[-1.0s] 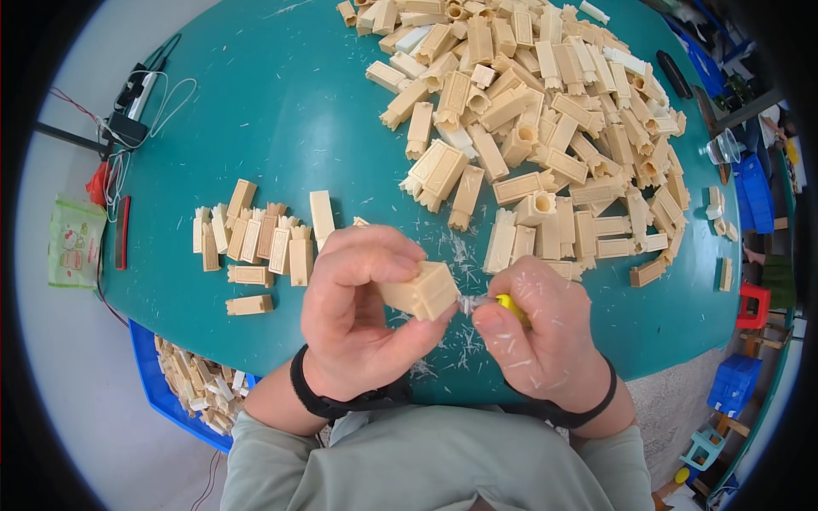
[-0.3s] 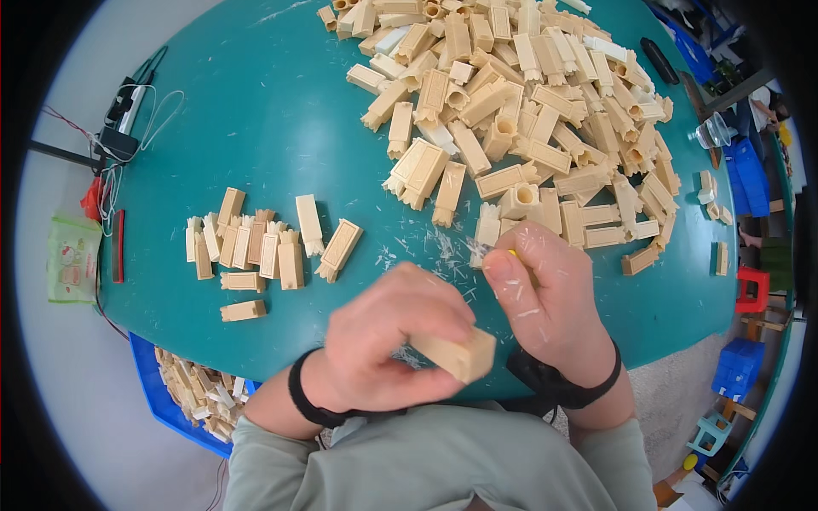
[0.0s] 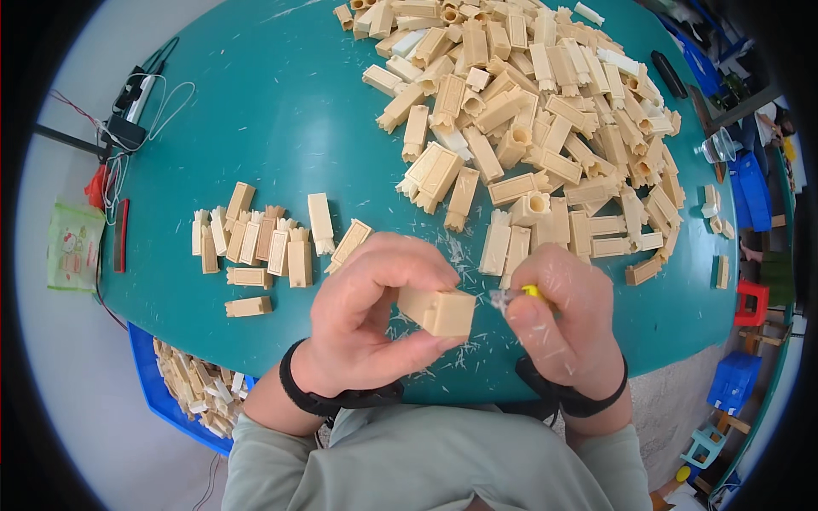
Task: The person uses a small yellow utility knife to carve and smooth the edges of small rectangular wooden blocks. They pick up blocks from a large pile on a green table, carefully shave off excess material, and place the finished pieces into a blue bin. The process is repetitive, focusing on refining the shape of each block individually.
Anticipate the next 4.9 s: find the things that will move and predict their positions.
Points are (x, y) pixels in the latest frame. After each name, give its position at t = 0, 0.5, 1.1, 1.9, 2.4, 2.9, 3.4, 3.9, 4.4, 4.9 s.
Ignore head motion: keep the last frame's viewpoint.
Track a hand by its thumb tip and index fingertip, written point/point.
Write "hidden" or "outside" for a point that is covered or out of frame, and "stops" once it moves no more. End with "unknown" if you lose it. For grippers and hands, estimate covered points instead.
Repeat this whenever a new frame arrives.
yellow utility knife: (521, 295) (515, 285) (512, 308) (515, 286) (508, 314) (515, 293) (525, 282) (508, 290) hidden hidden
beige rectangular block: (437, 310) (435, 324) (430, 310) (413, 308) (436, 298) (433, 298) (444, 293) (434, 289) (437, 244) (361, 232)
left hand: (453, 339)/(443, 281) (453, 347)/(446, 293) (449, 335)/(437, 280) (462, 345)/(429, 278) (454, 331)/(435, 273) (452, 338)/(435, 284) (450, 334)/(465, 270) (439, 294)/(435, 274) (447, 271)/(434, 225) (363, 238)/(303, 178)
right hand: (492, 312)/(517, 295) (479, 301)/(515, 284) (473, 331)/(510, 308) (489, 304)/(509, 295) (469, 338)/(501, 312) (476, 311)/(510, 289) (498, 295)/(517, 293) (477, 299)/(503, 297) (515, 241)/(515, 267) (513, 230)/(511, 255)

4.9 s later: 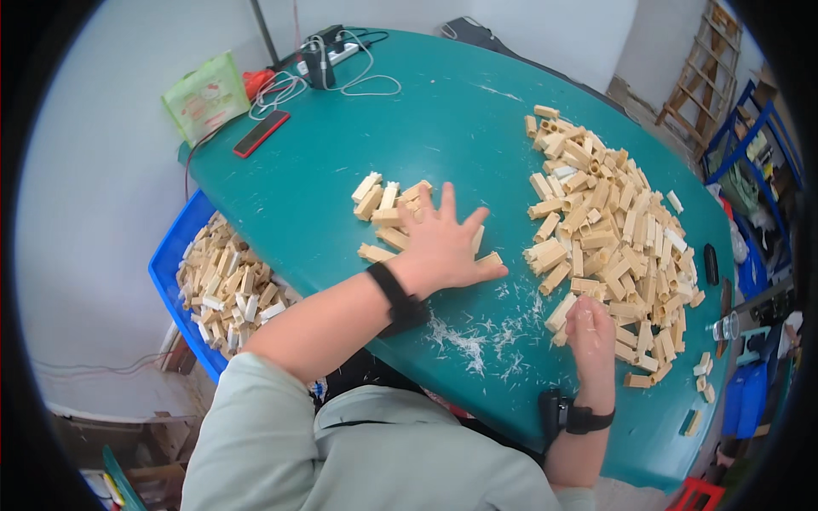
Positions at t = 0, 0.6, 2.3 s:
beige rectangular block: (489, 263) (388, 258) (386, 261)
small bunch of beige blocks: (406, 220) (323, 202) hidden
left hand: (494, 265)/(477, 209) (360, 232)/(342, 197) (368, 266)/(370, 253)

